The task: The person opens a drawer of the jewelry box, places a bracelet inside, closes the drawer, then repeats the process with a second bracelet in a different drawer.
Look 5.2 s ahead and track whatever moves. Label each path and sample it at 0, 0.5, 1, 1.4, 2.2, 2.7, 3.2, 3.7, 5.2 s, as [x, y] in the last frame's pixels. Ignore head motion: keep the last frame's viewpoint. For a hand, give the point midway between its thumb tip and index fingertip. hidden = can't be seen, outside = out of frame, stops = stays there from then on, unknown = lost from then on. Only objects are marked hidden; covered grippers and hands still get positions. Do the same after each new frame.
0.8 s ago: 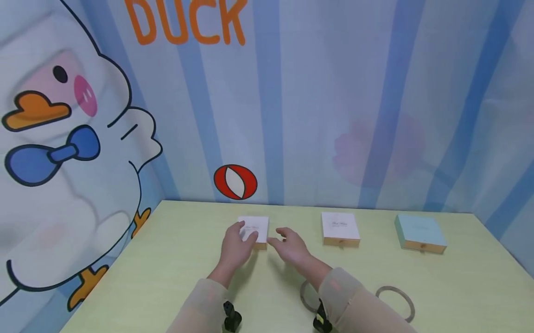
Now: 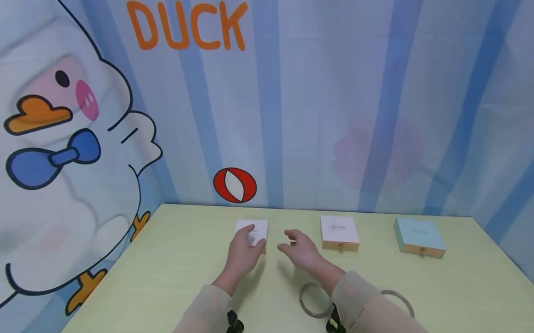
left hand: [259, 227] [268, 227] [274, 228] [279, 229] [293, 233] [300, 235] [306, 235] [312, 234] [324, 236]
right hand: [280, 232] [290, 233] [293, 233] [298, 232] [310, 230] [316, 228] [326, 226] [338, 225] [347, 233]

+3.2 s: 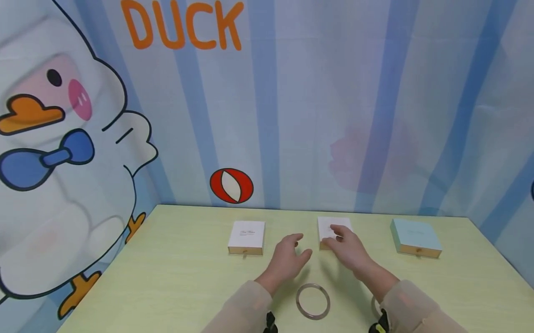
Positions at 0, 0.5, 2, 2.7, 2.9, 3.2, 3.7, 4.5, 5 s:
white jewelry box: [335, 232] [335, 232] [335, 233] [330, 235] [329, 235] [325, 237] [318, 239] stops
left hand: [303, 236] [309, 234] [321, 236] [315, 237] [313, 237] [310, 238] [303, 238] [295, 230] [298, 229]
right hand: [323, 227] [335, 226] [344, 233] [340, 235] unknown

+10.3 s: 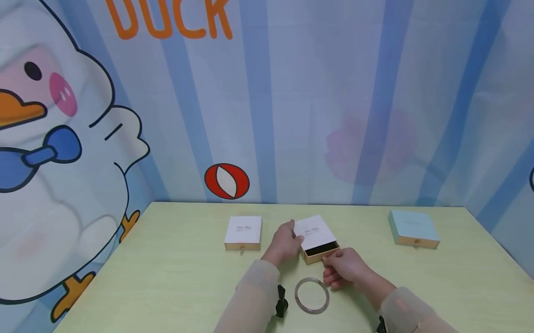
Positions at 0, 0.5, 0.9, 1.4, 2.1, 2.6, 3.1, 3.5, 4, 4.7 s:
right hand: [319, 256] [319, 257] [320, 259] [321, 260] [323, 263] [324, 264] [324, 267] [326, 269] [326, 269] [321, 277]

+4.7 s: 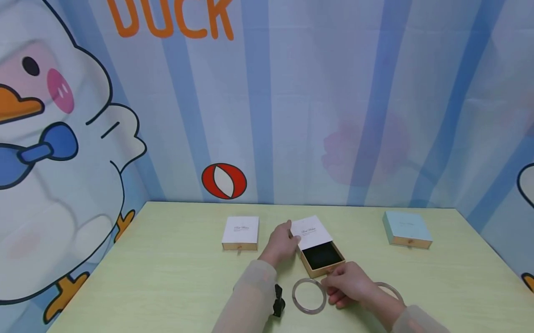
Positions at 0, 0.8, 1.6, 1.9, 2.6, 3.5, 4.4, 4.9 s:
right hand: [318, 276] [317, 272] [324, 265] [325, 265] [326, 270] [327, 274] [317, 282] [317, 285]

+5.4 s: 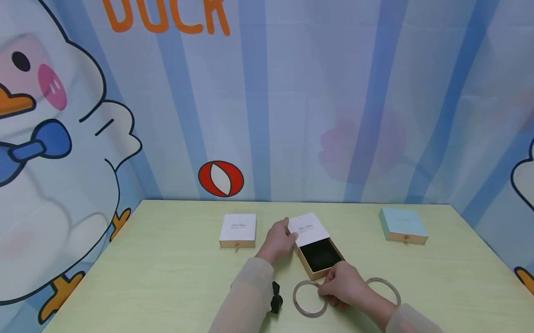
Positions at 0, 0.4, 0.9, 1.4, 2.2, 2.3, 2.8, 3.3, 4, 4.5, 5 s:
gray bangle bracelet: [310, 299] [311, 299] [314, 299] [316, 299] [318, 297] [318, 297] [318, 296] [318, 295] [319, 293] [320, 290] [321, 288]
right hand: [317, 282] [317, 282] [319, 281] [318, 281] [320, 278] [321, 278] [322, 278] [321, 278] [322, 276] [323, 274] [323, 272]

